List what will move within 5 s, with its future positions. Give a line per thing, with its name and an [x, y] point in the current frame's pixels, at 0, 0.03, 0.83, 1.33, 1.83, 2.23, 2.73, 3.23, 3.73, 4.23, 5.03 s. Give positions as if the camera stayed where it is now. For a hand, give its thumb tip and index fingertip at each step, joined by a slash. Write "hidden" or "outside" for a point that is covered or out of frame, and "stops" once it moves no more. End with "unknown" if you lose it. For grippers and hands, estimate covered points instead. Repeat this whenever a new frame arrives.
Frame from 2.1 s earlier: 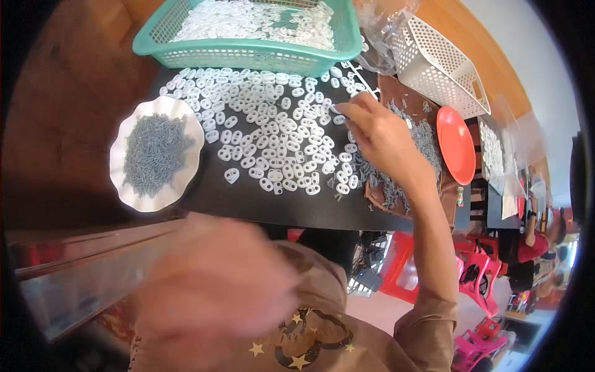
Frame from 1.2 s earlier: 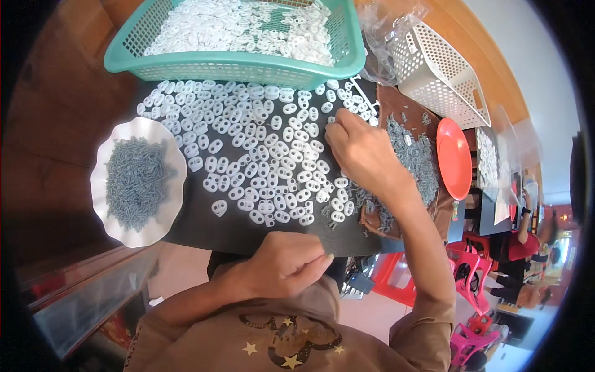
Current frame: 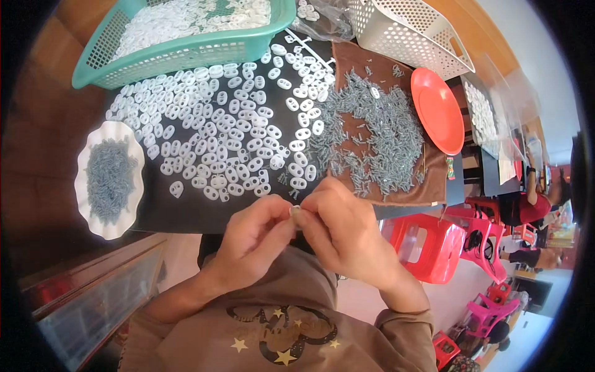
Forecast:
small white plastic cord-lock insert: [296, 210] [297, 210] [301, 209] [294, 202] [281, 196] [287, 205] [282, 209] [276, 205] [276, 206] [272, 204] [275, 198]
small gray metal spring: hidden hidden hidden hidden hidden [299, 197] [285, 201] [277, 200] [276, 200] [275, 199] [285, 198]
left hand: [289, 222]/[292, 222] [291, 222]/[294, 222] [294, 207]/[295, 217] [286, 197]/[306, 185] [267, 192]/[289, 186] [276, 206]/[283, 209] [273, 211]/[280, 212] [268, 206]/[275, 208] [268, 206]/[273, 212] [264, 203]/[268, 213] [266, 199]/[268, 207]
right hand: [300, 216]/[313, 214] [301, 217]/[314, 215] [373, 143]/[374, 140] [344, 190]/[347, 183] [307, 205]/[302, 190] [307, 200]/[312, 195] [295, 205]/[299, 200] [285, 203]/[290, 202] [286, 203]/[290, 203] [278, 200]/[285, 202] [269, 125]/[250, 109]

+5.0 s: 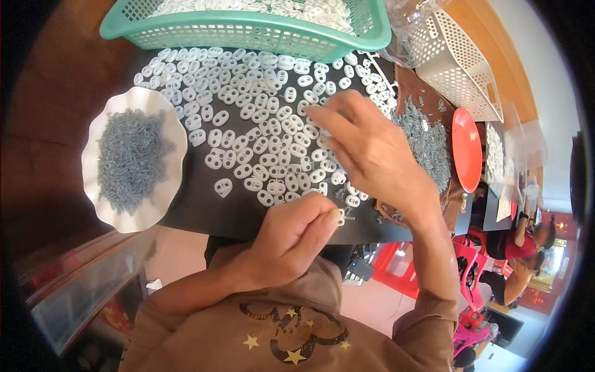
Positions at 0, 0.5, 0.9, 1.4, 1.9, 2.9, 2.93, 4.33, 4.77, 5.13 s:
small white plastic cord-lock insert: [339, 217] [335, 223] [327, 218] [325, 216] [327, 218] [323, 205] [324, 206] [329, 209] stops
small gray metal spring: [350, 219] [344, 224] [336, 218] [334, 214] [336, 216] [333, 202] [333, 202] [337, 207] [336, 208] hidden
white oval two-hole cord-lock shell: [352, 96] [352, 96] [352, 96] [352, 96] [353, 121] [352, 189] [351, 193] [346, 201] [345, 203] [338, 204]
left hand: [331, 217]/[328, 224] [327, 221]/[325, 228] [319, 216]/[317, 223] [316, 216]/[317, 221] [317, 216]/[319, 221] [311, 207]/[317, 210] [312, 206]/[317, 212] [318, 210]/[323, 215] stops
right hand: [341, 140]/[325, 118] [360, 126]/[349, 106] [339, 136]/[341, 127] [362, 123]/[358, 114] [350, 117]/[352, 112] [357, 180]/[364, 184] [357, 185]/[363, 189] [350, 197]/[356, 202] [349, 199]/[358, 202] [342, 200]/[352, 204]

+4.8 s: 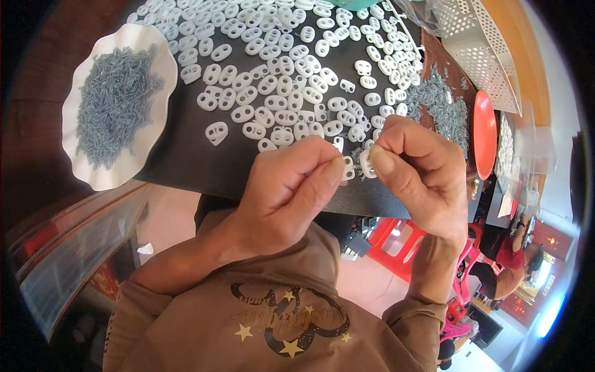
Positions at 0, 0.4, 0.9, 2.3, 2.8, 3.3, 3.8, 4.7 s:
small white plastic cord-lock insert: [348, 168] [347, 169] [349, 168] [349, 179] hidden hidden hidden [351, 197]
white oval two-hole cord-lock shell: [367, 164] [358, 164] [360, 164] [357, 170] [356, 179] [358, 185] [359, 187] [358, 191]
left hand: [337, 166]/[337, 177] [337, 168]/[336, 179] [338, 165]/[339, 179] [346, 158]/[340, 179] [346, 165]/[337, 184] [346, 171]/[336, 189] [349, 172]/[333, 191] [351, 174]/[328, 190]
right hand: [373, 158]/[383, 164] [364, 158]/[375, 164] [364, 156]/[375, 168] [337, 188]/[361, 176] [345, 194]/[360, 201] [342, 197]/[356, 204] [344, 198]/[351, 200] [331, 212]/[355, 165]

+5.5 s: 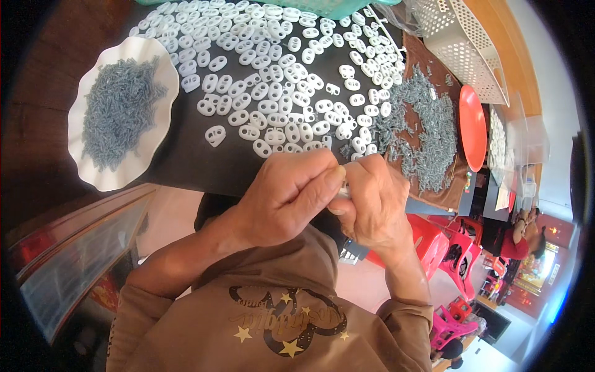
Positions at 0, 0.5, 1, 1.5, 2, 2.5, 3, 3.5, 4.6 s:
white oval two-hole cord-lock shell: [343, 189] [340, 193] [336, 188] [337, 179] [342, 184] [476, 133] [477, 124] stops
left hand: [338, 175]/[315, 192] [336, 177]/[316, 192] [332, 170]/[312, 189] [327, 166]/[310, 189] [336, 174]/[316, 192] [329, 176]/[317, 195] [335, 178]/[316, 194] [341, 186]/[325, 197] unknown
right hand: [315, 203]/[342, 171] [319, 205]/[343, 182] [315, 200]/[343, 185] [319, 194]/[338, 177] [355, 182]/[351, 187] [486, 133]/[477, 136] [427, 86]/[427, 77] [371, 70]/[359, 53] [326, 53]/[322, 47]

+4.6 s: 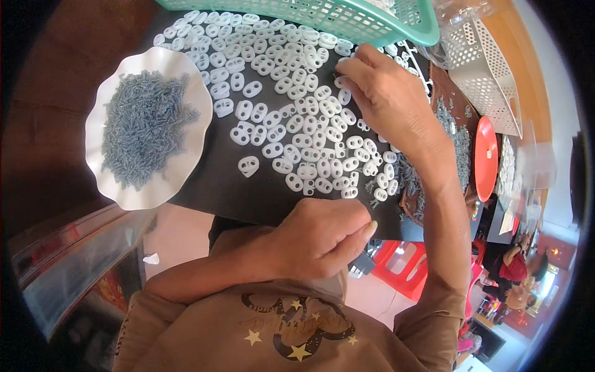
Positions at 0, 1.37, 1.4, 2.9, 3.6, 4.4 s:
white oval two-hole cord-lock shell: hidden [345, 94] [348, 95] [399, 175] [378, 190] [394, 176]
right hand: [359, 85]/[355, 79] [354, 99]/[354, 86] [356, 99]/[356, 87] [409, 174]/[400, 179] [388, 189]/[388, 187] [400, 180]/[403, 183]

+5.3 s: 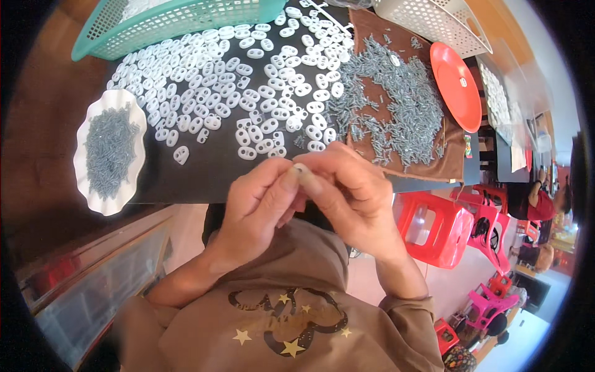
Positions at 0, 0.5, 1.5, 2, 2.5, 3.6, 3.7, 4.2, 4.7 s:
white oval two-hole cord-lock shell: [299, 169] [264, 91] hidden hidden hidden hidden hidden hidden hidden
small white plastic cord-lock insert: hidden hidden [254, 109] [277, 176] [293, 182] [300, 196] [301, 196] [302, 181] [307, 182]
left hand: [290, 172]/[305, 185] [291, 185]/[286, 186] [289, 188]/[283, 186] [266, 168]/[280, 177] [274, 173]/[291, 179] [286, 192]/[295, 207] [299, 200]/[304, 206] [299, 187]/[308, 186] [296, 179]/[299, 185]
right hand: [310, 176]/[304, 166] [279, 87]/[283, 85] [278, 118]/[271, 110] [301, 208]/[294, 180] [302, 195]/[303, 181] [309, 202]/[308, 188] [313, 198]/[311, 184] [313, 186]/[316, 176] [396, 87]/[391, 75]

